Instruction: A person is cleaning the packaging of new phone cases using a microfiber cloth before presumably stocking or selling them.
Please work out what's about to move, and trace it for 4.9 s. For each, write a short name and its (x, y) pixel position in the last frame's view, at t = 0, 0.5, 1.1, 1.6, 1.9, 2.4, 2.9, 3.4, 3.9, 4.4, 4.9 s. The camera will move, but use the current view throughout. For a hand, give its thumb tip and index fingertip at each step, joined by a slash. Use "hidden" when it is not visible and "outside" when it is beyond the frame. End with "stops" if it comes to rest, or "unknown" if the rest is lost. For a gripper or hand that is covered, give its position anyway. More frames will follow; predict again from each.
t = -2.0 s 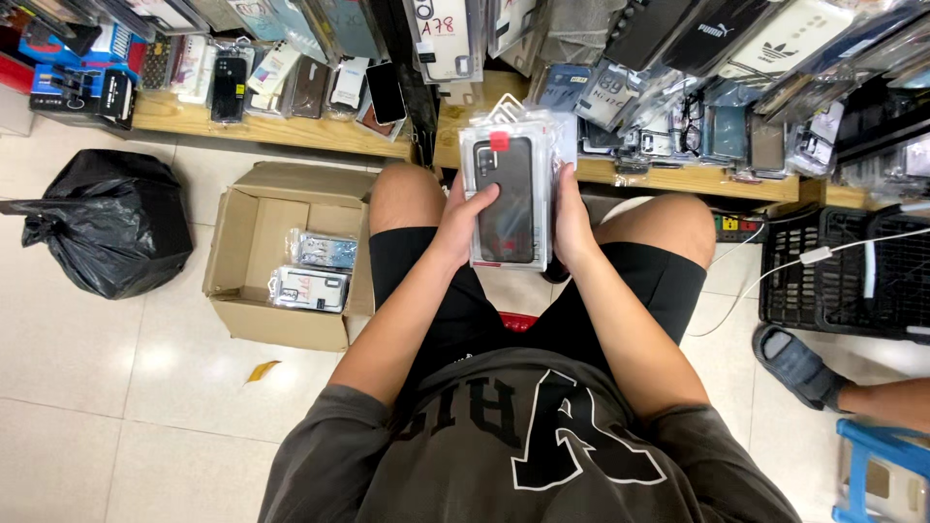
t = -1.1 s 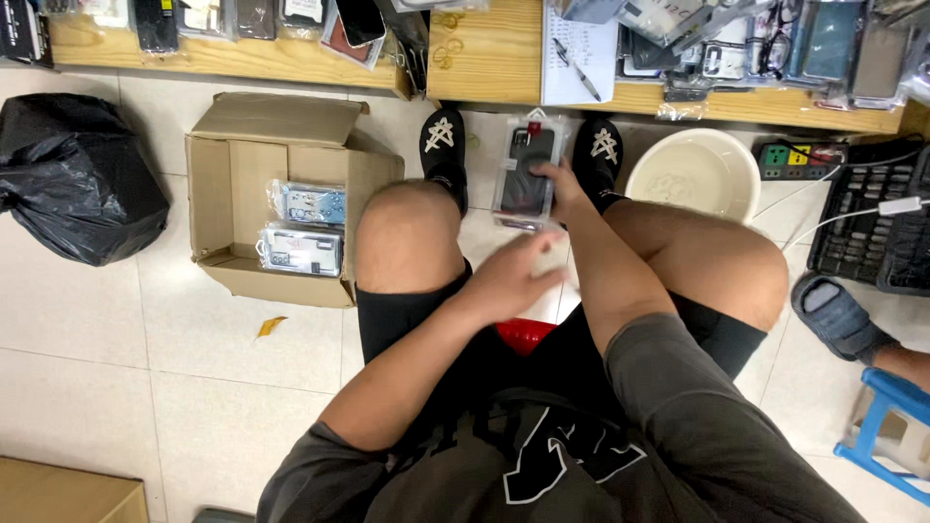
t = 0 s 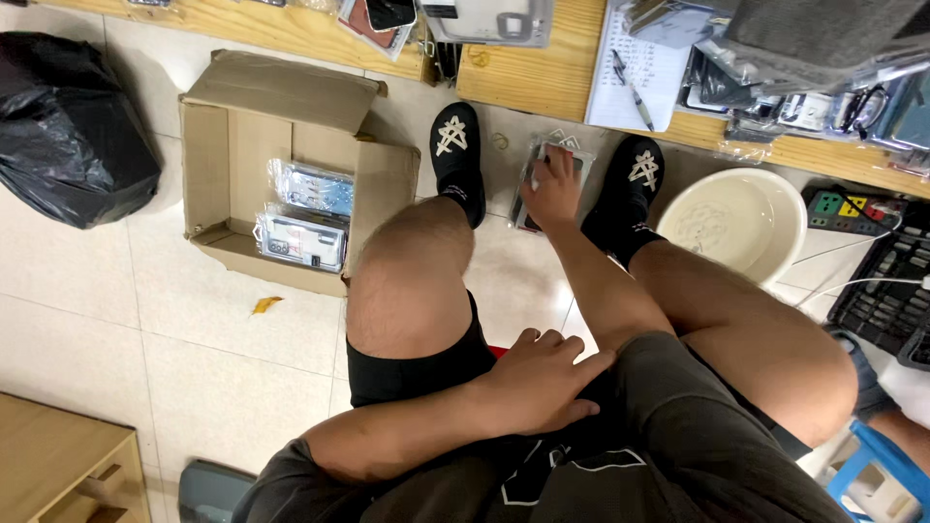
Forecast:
black phone case in clear box with red tag: (549, 189) (542, 189) (542, 189) (553, 193) (551, 194) (613, 308) (572, 503) (457, 429) (466, 203) (496, 208) (500, 218)
stack of plastic-wrapped phone cases: (529, 203) hidden hidden (535, 192) (535, 192) (535, 192) (535, 192) (547, 189) (545, 184) (553, 193) (551, 189)
left hand: (594, 411)/(606, 353) (591, 390)/(570, 340) (591, 403)/(591, 346) (591, 405)/(580, 365) (599, 400)/(592, 362) (555, 282)/(510, 212) (544, 237)/(548, 202) (419, 219)/(413, 192) (406, 194)/(410, 178) (428, 206)/(428, 181) (443, 206)/(433, 169)
right hand: (530, 177)/(543, 156) (496, 175)/(502, 148) (482, 127)/(486, 87) (525, 209)/(580, 175) (547, 198)/(583, 181) (626, 220)/(639, 189) (642, 217)/(643, 177) (561, 162)/(557, 167) (506, 192)/(538, 186) (552, 210)/(568, 206) (551, 207)/(572, 200)

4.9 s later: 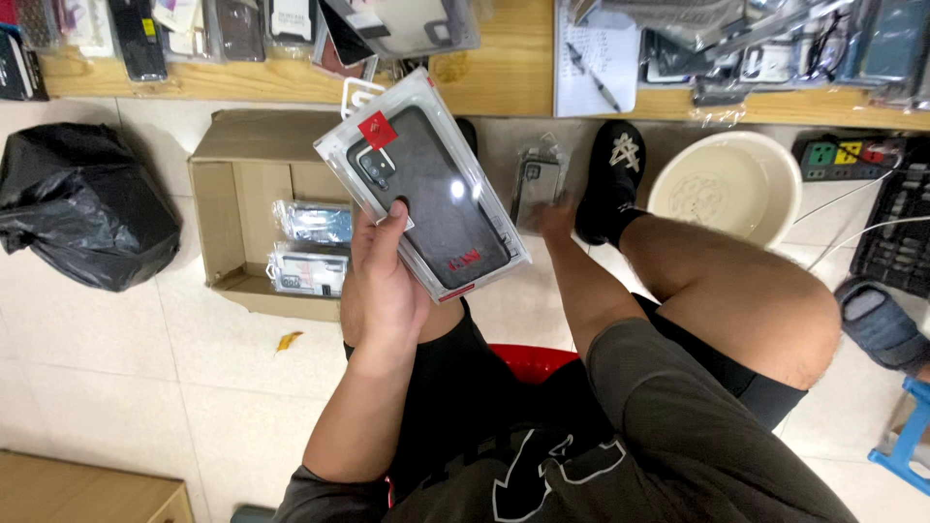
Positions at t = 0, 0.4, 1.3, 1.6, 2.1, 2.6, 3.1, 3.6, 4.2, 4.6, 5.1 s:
black phone case in clear box with red tag: (424, 189) (433, 267) outside outside outside stops
gray microfiber cloth: (683, 15) (683, 15) (636, 387) (571, 434) outside outside outside outside (597, 461) outside outside
left hand: (401, 202)/(391, 172) (425, 205)/(423, 181) (394, 396)/(327, 349) (397, 409)/(331, 367) (548, 478)/(549, 466) outside outside (469, 479)/(442, 486) (461, 424)/(517, 364) outside outside
right hand: (539, 205)/(558, 195) (675, 56)/(634, 79) (684, 315)/(687, 314) (613, 396)/(620, 365) (620, 480)/(617, 461) outside outside (683, 490)/(652, 415) (726, 439)/(720, 375) outside outside

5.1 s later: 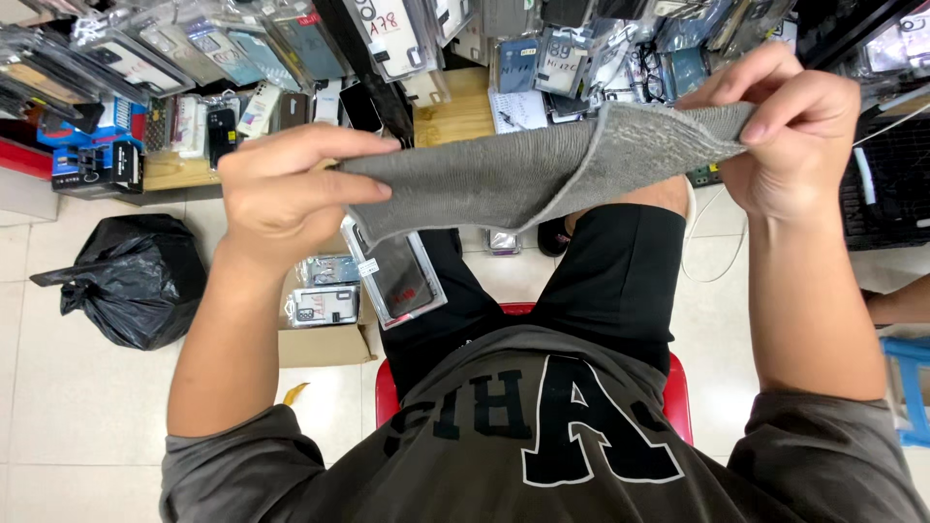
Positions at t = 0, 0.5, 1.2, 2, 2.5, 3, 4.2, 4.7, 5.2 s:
gray microfiber cloth: (538, 174) (531, 203) (489, 196) (524, 219) (536, 205) (530, 228) (459, 212) (496, 208) (514, 209)
left hand: (333, 161)/(383, 192) (374, 241)/(367, 240) (311, 190)/(333, 218) (406, 277)/(439, 188) (519, 198)/(509, 187) (538, 227)/(534, 186) (354, 173)/(346, 170) (360, 182)/(358, 186) (470, 201)/(463, 201)
right hand: (733, 120)/(752, 139) (747, 135)/(751, 171) (691, 122)/(664, 167) (564, 193)/(572, 171) (566, 215)/(570, 198) (532, 216)/(543, 218) (580, 229)/(577, 216) (626, 207)/(636, 192) (565, 196)/(571, 184)

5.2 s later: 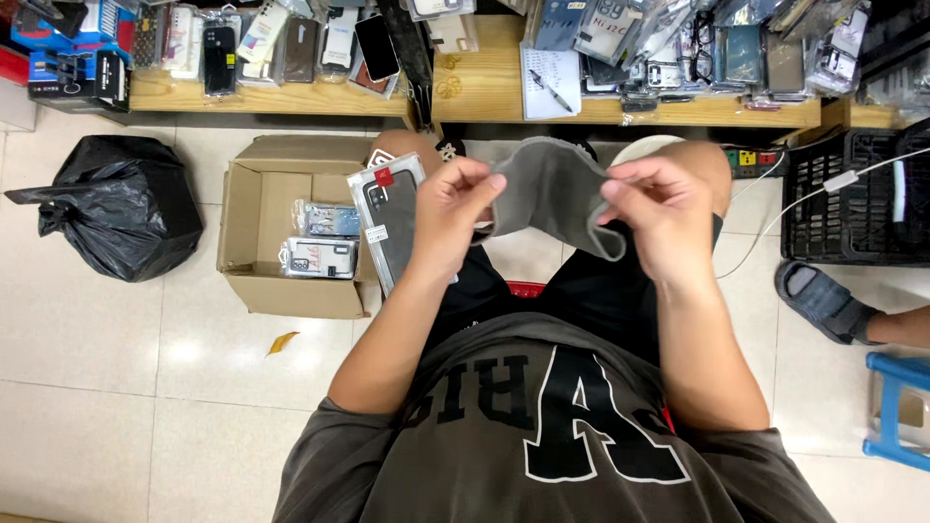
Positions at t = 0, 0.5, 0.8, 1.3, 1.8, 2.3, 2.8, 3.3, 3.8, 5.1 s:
black phone case in clear box with red tag: (392, 221) (392, 221) (392, 221) (392, 221) (392, 221) (392, 221) (392, 221) (392, 221) (392, 221) (412, 232)
gray microfiber cloth: (549, 192) (531, 192) (535, 178) (537, 213) (534, 214) (550, 250) (536, 213) (546, 200) (519, 174) (562, 224)
left hand: (503, 177)/(494, 175) (547, 203)/(531, 190) (550, 209)/(535, 187) (513, 214)/(514, 198) (475, 203)/(479, 179) (553, 242)/(541, 226) (508, 188)/(494, 200) (498, 177)/(491, 202) (518, 153)/(513, 173) (394, 228)/(381, 216)
right hand: (607, 183)/(616, 171) (550, 209)/(568, 168) (559, 217)/(573, 178) (552, 227)/(565, 202) (578, 209)/(587, 198) (551, 226)/(554, 182) (607, 213)/(588, 187) (604, 159)/(584, 187) (602, 160)/(593, 151) (580, 210)/(573, 197)

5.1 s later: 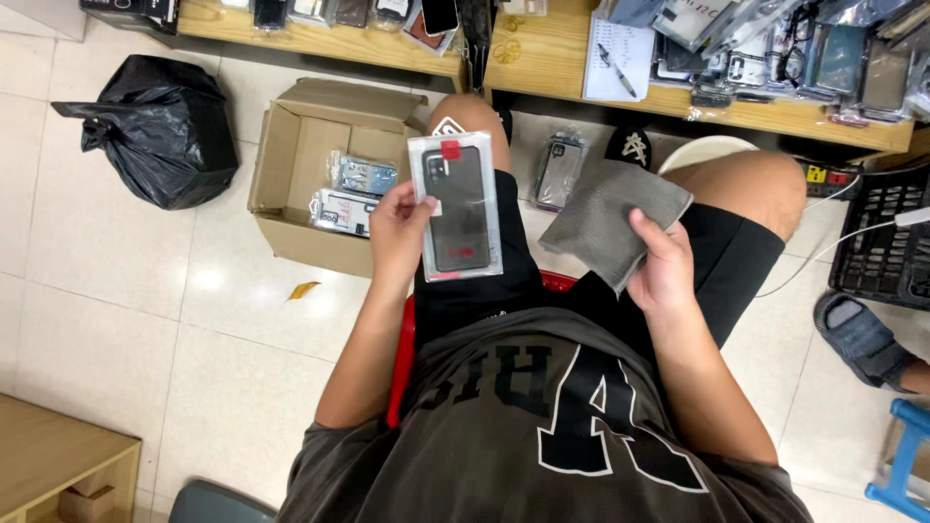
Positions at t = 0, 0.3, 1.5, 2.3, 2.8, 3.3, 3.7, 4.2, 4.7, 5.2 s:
black phone case in clear box with red tag: (456, 206) (525, 217) (605, 190) (608, 207) (605, 203) (622, 162) (591, 121) (633, 178) (613, 204) (643, 210)
gray microfiber cloth: (613, 221) (606, 195) (599, 208) (637, 174) (651, 143) (604, 191) (578, 244) (644, 244) (654, 190) (671, 187)
left hand: (438, 199)/(424, 183) (510, 224)/(500, 183) (548, 141)/(618, 162) (578, 155)/(614, 111) (576, 156)/(632, 149) (562, 123)/(639, 134) (525, 94)/(619, 84) (590, 242)/(610, 123) (573, 264)/(609, 160) (572, 282)/(631, 176)
right hand: (637, 210)/(631, 194) (602, 224)/(605, 195) (538, 272)/(535, 213) (625, 240)/(621, 151) (604, 184)/(633, 117) (548, 242)/(549, 187) (549, 289)/(536, 248) (668, 274)/(657, 202) (645, 216)/(675, 130) (662, 205)/(681, 158)

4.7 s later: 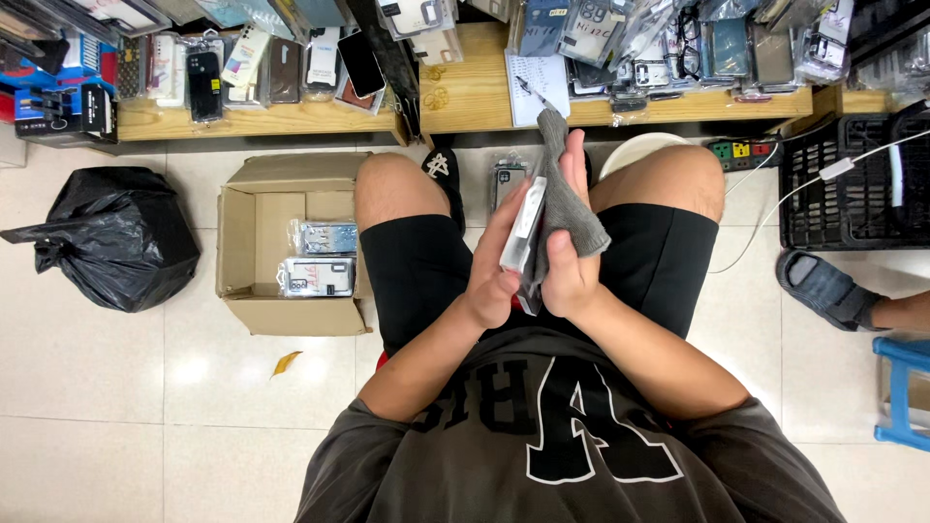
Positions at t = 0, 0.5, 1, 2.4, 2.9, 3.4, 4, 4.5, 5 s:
black phone case in clear box with red tag: (523, 230) (546, 232) (545, 232) (503, 189) (496, 190) (513, 210) (487, 194) (481, 195) (507, 205)
gray microfiber cloth: (564, 206) (588, 197) (602, 218) (584, 254) (580, 243) (584, 224) (569, 245) (559, 245) (615, 225)
left hand: (512, 287)/(523, 186) (513, 305)/(544, 197) (554, 311)/(551, 201) (553, 236)/(518, 172) (545, 237)/(513, 173) (562, 260)/(538, 194) (545, 221)/(513, 174) (537, 217)/(505, 174) (548, 253)/(512, 176)
right hand: (561, 231)/(568, 151) (583, 214)/(591, 169) (617, 238)/(611, 172) (591, 260)/(556, 203) (599, 260)/(568, 191) (608, 237)/(570, 171) (568, 264)/(555, 208) (555, 270)/(543, 222) (669, 208)/(633, 197)

